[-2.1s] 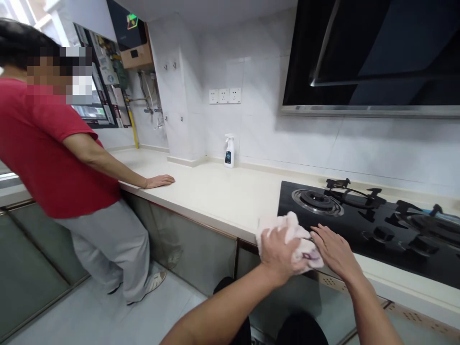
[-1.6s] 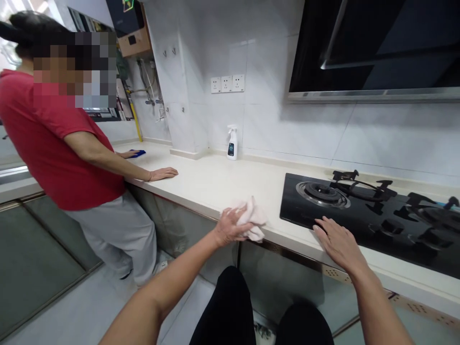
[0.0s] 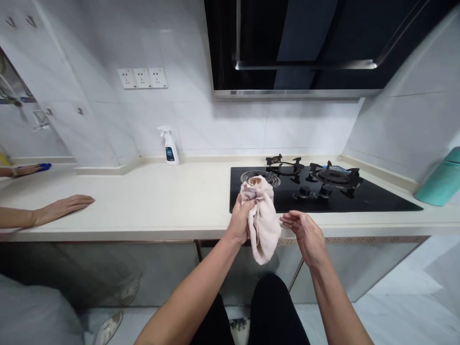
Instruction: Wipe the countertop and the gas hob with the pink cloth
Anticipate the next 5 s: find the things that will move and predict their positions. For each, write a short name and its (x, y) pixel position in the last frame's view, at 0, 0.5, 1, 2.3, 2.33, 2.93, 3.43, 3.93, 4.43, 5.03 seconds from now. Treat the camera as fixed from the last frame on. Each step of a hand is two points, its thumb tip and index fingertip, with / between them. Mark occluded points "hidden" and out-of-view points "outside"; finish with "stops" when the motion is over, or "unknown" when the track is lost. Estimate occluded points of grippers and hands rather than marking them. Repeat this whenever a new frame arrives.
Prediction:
pink cloth: (262, 217) (255, 214) (236, 214) (277, 185) (278, 185) (233, 203) (313, 203) (349, 200) (241, 216) (285, 221)
left hand: (256, 199)/(256, 192) (214, 202)/(219, 198) (205, 207)/(204, 201) (205, 210)/(204, 205) (205, 210)/(205, 205) (204, 209)/(203, 204) (205, 208)/(202, 204) stops
right hand: (303, 213)/(289, 212) (252, 213)/(252, 204) (222, 231)/(225, 206) unknown

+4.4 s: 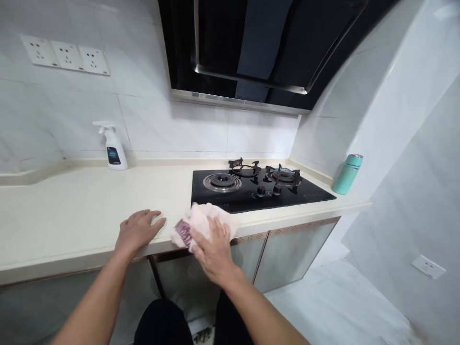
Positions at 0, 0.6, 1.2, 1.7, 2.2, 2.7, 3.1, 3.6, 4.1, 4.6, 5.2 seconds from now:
pink cloth: (203, 225) (245, 224) (296, 193) (287, 194) (273, 189) (273, 191) (260, 182) (247, 185) (212, 208) (238, 199) (215, 225)
right hand: (196, 248)/(193, 231) (250, 240)/(248, 227) (298, 188)/(304, 186) (285, 183)/(283, 184) (265, 185)/(263, 185) (270, 194)/(271, 187) (255, 185)/(257, 182) (239, 192)/(241, 188) (203, 226)/(205, 215) (227, 201)/(232, 194) (208, 240)/(210, 224)

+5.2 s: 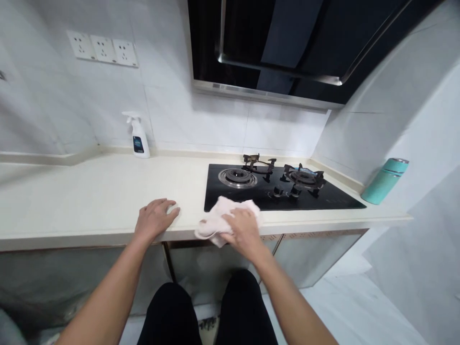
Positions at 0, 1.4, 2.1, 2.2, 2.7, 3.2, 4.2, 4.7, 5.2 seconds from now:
pink cloth: (227, 219) (228, 226) (332, 228) (327, 228) (235, 231) (203, 239) (174, 239) (83, 247) (199, 236)
left hand: (176, 209)/(174, 205) (177, 207)/(174, 205) (178, 209)/(176, 205) (179, 209)/(176, 205) (178, 210)/(177, 206) (176, 207)/(176, 204) (197, 248)/(196, 218) (108, 253)/(105, 219) (214, 248)/(209, 222)
right hand: (219, 234)/(222, 218) (210, 245)/(211, 223) (323, 229)/(317, 213) (318, 230)/(312, 213) (214, 240)/(213, 222) (186, 245)/(181, 222) (245, 212)/(245, 204) (241, 212)/(243, 204) (241, 214)/(243, 205)

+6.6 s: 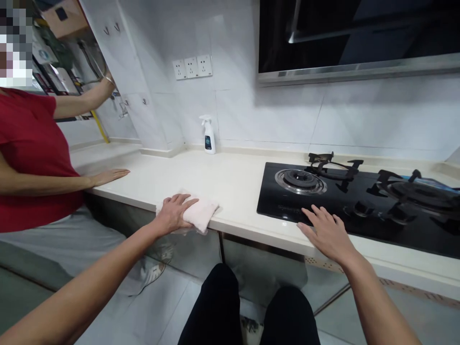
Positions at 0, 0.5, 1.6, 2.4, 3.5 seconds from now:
pink cloth: (189, 212) (176, 210) (274, 164) (268, 187) (287, 218)
left hand: (191, 223)/(197, 201) (182, 208)/(185, 197) (280, 158)/(276, 153) (282, 189)/(278, 180) (217, 196)/(215, 194)
right hand: (301, 224)/(303, 211) (301, 227)/(302, 213) (302, 239)/(300, 216) (307, 222)/(305, 214) (290, 224)/(299, 221)

